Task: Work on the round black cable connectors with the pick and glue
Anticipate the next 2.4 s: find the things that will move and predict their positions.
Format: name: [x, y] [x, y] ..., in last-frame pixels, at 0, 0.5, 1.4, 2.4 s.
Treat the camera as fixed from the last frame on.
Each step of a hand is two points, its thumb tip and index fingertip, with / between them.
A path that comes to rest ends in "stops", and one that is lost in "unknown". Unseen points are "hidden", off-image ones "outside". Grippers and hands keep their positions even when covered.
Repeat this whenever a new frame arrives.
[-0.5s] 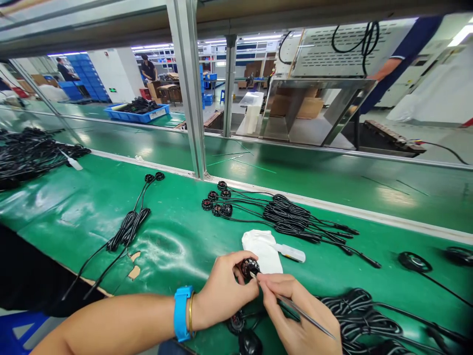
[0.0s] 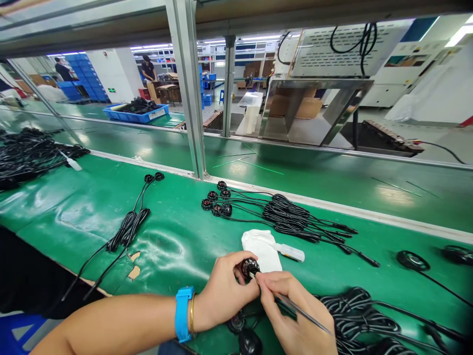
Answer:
thin metal pick: [293, 305] [320, 297] [291, 289] [338, 263]
left hand: [259, 282]/[261, 263] [260, 278]/[260, 262] [260, 283]/[262, 277] [264, 278]/[258, 258]
right hand: [266, 284]/[265, 292] [282, 278]/[283, 283] [270, 278]/[268, 283] [280, 286]/[273, 279]

